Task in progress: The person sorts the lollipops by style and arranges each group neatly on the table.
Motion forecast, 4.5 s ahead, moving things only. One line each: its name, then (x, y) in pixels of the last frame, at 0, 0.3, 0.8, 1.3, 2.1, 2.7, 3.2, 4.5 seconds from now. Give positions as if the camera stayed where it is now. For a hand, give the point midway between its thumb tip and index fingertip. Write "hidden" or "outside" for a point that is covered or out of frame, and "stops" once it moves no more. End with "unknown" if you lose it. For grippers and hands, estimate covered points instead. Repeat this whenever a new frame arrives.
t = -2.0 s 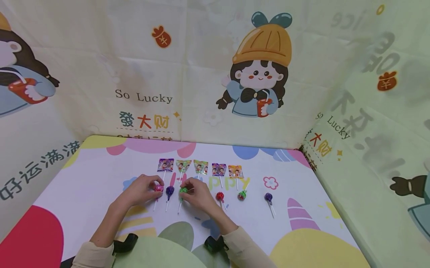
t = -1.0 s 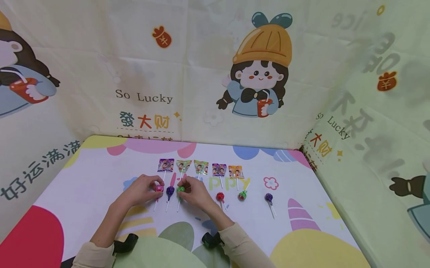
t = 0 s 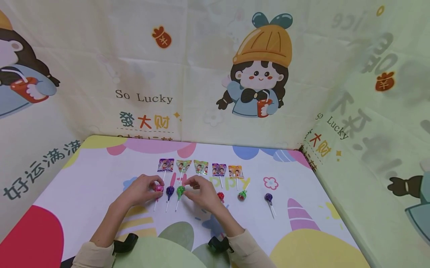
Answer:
red round lollipop: (220, 196) (220, 196) (220, 196) (220, 196) (220, 196) (220, 196) (220, 196) (204, 189)
right hand: (183, 190) (186, 190) (196, 190) (206, 191) (217, 193) (216, 199) (216, 200) (200, 191)

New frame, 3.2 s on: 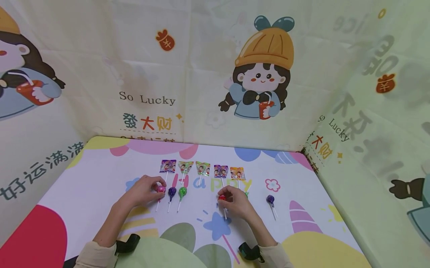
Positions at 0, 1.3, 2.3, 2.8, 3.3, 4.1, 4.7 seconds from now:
red round lollipop: (222, 197) (206, 190) (194, 190) stops
right hand: (218, 201) (202, 192) (189, 192) (188, 193) (190, 194) (204, 198) (216, 197)

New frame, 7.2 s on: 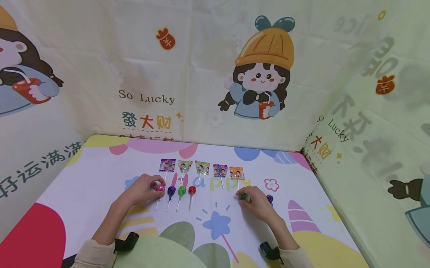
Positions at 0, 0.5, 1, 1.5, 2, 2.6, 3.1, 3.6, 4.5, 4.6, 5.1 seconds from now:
green watermelon-print round lollipop: (244, 196) (244, 196) (243, 198) (238, 195) (229, 192) (221, 191) (215, 192) (210, 190) (202, 190) stops
right hand: (239, 201) (238, 202) (238, 203) (233, 198) (223, 195) (215, 193) (211, 193) (206, 192) (199, 193) stops

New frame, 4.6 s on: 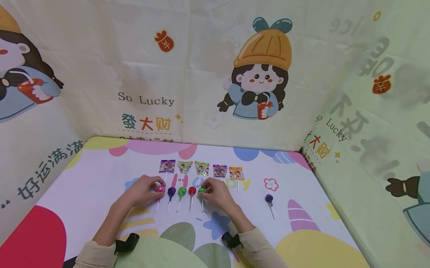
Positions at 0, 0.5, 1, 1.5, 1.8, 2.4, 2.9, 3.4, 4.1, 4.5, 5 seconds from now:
right hand: (199, 194) (199, 193) (206, 195) (215, 196) (220, 196) (232, 196) (239, 195) (247, 194) (261, 191) (267, 194) (268, 198)

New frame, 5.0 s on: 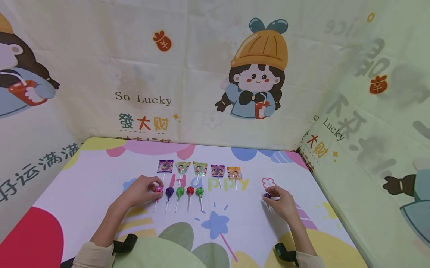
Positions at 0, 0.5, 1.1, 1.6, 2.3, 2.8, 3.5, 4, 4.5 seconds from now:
purple round lollipop: (267, 196) (267, 196) (264, 194) (256, 192) (246, 189) (238, 188) (227, 189) (218, 190) (212, 190)
right hand: (266, 198) (266, 200) (262, 197) (253, 194) (243, 192) (236, 191) (224, 192) (214, 192) (207, 192)

